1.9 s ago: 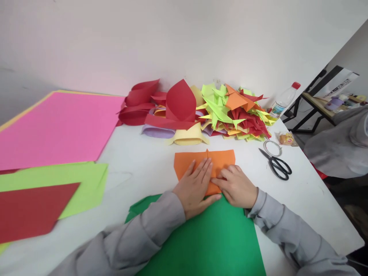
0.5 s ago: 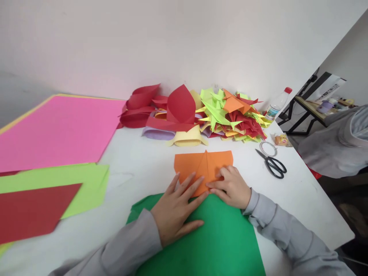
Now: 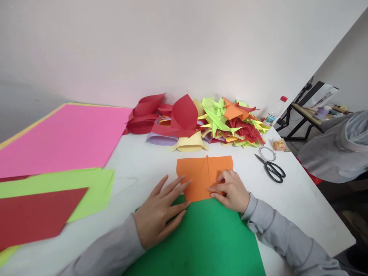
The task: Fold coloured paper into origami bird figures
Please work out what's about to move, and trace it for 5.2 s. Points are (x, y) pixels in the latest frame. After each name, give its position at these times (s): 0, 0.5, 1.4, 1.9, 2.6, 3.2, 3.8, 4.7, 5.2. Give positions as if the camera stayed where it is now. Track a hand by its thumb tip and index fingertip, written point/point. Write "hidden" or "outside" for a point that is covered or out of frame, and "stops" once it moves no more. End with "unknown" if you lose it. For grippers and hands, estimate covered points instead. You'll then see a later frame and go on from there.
folded orange paper sheet: (206, 178) (205, 177) (206, 176) (206, 176) (208, 176) (207, 178) (218, 177) (222, 174) (213, 177)
left hand: (182, 209)/(191, 205) (194, 215)/(207, 199) (209, 218)/(214, 197) (210, 210)/(215, 196) (210, 197)/(212, 194) (211, 200)/(210, 200) (207, 201)/(212, 197) (203, 194)/(200, 198) (200, 193)/(205, 192)
right hand: (209, 196)/(207, 190) (209, 195)/(207, 190) (226, 191)/(218, 175) (220, 197)/(214, 190) (217, 195)/(213, 190) (223, 195)/(222, 191) (217, 196)/(212, 191) (224, 188)/(218, 184) (223, 190)/(215, 183)

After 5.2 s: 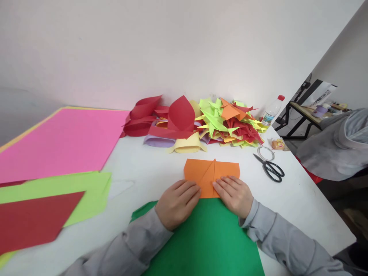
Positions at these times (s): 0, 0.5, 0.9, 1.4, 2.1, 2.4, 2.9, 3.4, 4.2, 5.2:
folded orange paper sheet: (211, 178) (206, 181) (206, 181) (204, 181) (208, 186) (209, 186) (209, 182) (213, 178) (210, 181) (216, 182)
left hand: (198, 195)/(203, 194) (203, 206)/(210, 202) (201, 205)/(209, 201) (201, 200)/(208, 195) (203, 204)/(210, 200) (202, 204)/(210, 199) (192, 197)/(206, 188) (185, 193)/(198, 183) (197, 178)/(199, 179) (195, 188)/(194, 193)
right hand: (221, 191)/(213, 184) (218, 195)/(211, 188) (219, 192)/(213, 186) (217, 196)/(210, 189) (212, 188)/(211, 166) (224, 176)/(222, 160) (225, 209)/(221, 170) (234, 171)/(236, 156) (228, 179)/(229, 176) (232, 176)/(231, 175)

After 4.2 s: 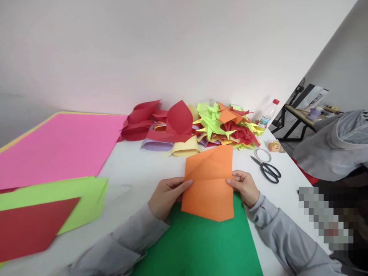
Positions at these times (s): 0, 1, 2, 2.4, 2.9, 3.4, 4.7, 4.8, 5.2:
folded orange paper sheet: (209, 184) (214, 184) (216, 198) (213, 173) (212, 180) (213, 180) (212, 175) stops
left hand: (196, 181)/(198, 182) (194, 191)/(193, 196) (190, 195)/(197, 187) (195, 187)/(197, 193) (190, 181)/(193, 185) (191, 185)/(190, 190) (199, 189)/(196, 186) (201, 190)/(195, 191) (194, 182)/(189, 195)
right hand: (226, 181)/(227, 178) (230, 178)/(229, 178) (228, 180)/(229, 179) (236, 174)/(229, 178) (222, 189)/(227, 200) (222, 188)/(225, 199) (223, 182)/(228, 196) (223, 182)/(228, 195) (221, 186)/(227, 195)

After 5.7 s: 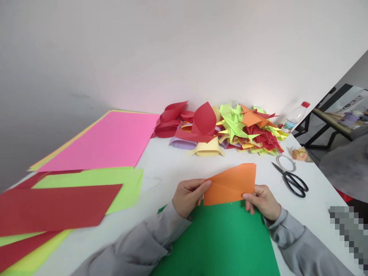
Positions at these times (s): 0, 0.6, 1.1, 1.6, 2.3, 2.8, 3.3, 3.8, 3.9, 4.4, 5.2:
folded orange paper sheet: (232, 185) (228, 186) (229, 178) (229, 181) (232, 183) (231, 183) (229, 183) (222, 176) (224, 172) (238, 184) (233, 187)
left hand: (212, 181)/(202, 200) (207, 178)/(199, 197) (217, 188)/(213, 194) (223, 195)/(216, 201) (218, 184)/(217, 192) (211, 180)/(208, 182) (217, 188)/(216, 189) (206, 184)/(211, 179) (207, 189)/(216, 181) (225, 205)/(228, 182) (234, 209)/(226, 191)
right hand: (243, 195)/(247, 207) (242, 192)/(245, 204) (250, 182)/(250, 194) (244, 191)/(245, 196) (243, 194)/(246, 201) (245, 190)/(246, 199) (246, 190)/(245, 199) (250, 182)/(246, 178) (249, 183)/(246, 184) (244, 194)/(236, 201) (246, 189)/(244, 201)

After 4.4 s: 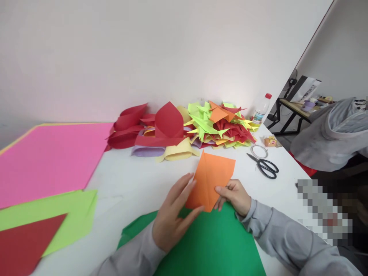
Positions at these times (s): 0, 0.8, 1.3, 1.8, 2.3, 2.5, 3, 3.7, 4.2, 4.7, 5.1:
folded orange paper sheet: (210, 181) (206, 185) (208, 185) (214, 190) (215, 194) (212, 201) (203, 205) (202, 203) (202, 202) (202, 200) (206, 199)
left hand: (199, 204)/(197, 181) (208, 205)/(202, 190) (210, 208)/(205, 191) (207, 198)/(210, 204) (204, 197)/(197, 210) (207, 201)/(207, 206) (192, 181)/(193, 190) (182, 175)/(182, 184) (174, 172)/(180, 181) (179, 175)/(176, 191) (205, 200)/(203, 201)
right hand: (215, 189)/(211, 197) (217, 184)/(219, 195) (218, 182)/(219, 191) (211, 197)/(209, 193) (211, 204)/(207, 188) (208, 210)/(204, 192) (199, 225)/(198, 221) (200, 222)/(199, 219) (201, 220)/(200, 216) (202, 219)/(201, 215) (206, 210)/(198, 207)

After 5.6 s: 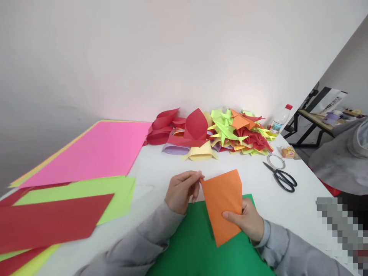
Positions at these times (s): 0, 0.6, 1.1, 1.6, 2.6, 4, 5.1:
folded orange paper sheet: (223, 205) (224, 201) (226, 199) (226, 191) (217, 189) (247, 190) (219, 228)
left hand: (203, 171)/(202, 181) (214, 184)/(208, 193) (226, 202)/(223, 207) (219, 185)/(213, 197) (214, 187)/(218, 181) (223, 208)/(228, 190) (218, 195)/(218, 204)
right hand: (223, 215)/(218, 213) (224, 212)/(219, 214) (226, 208)/(219, 209) (228, 201)/(222, 205) (231, 197)/(231, 197) (241, 218)/(235, 195) (249, 182)/(250, 169)

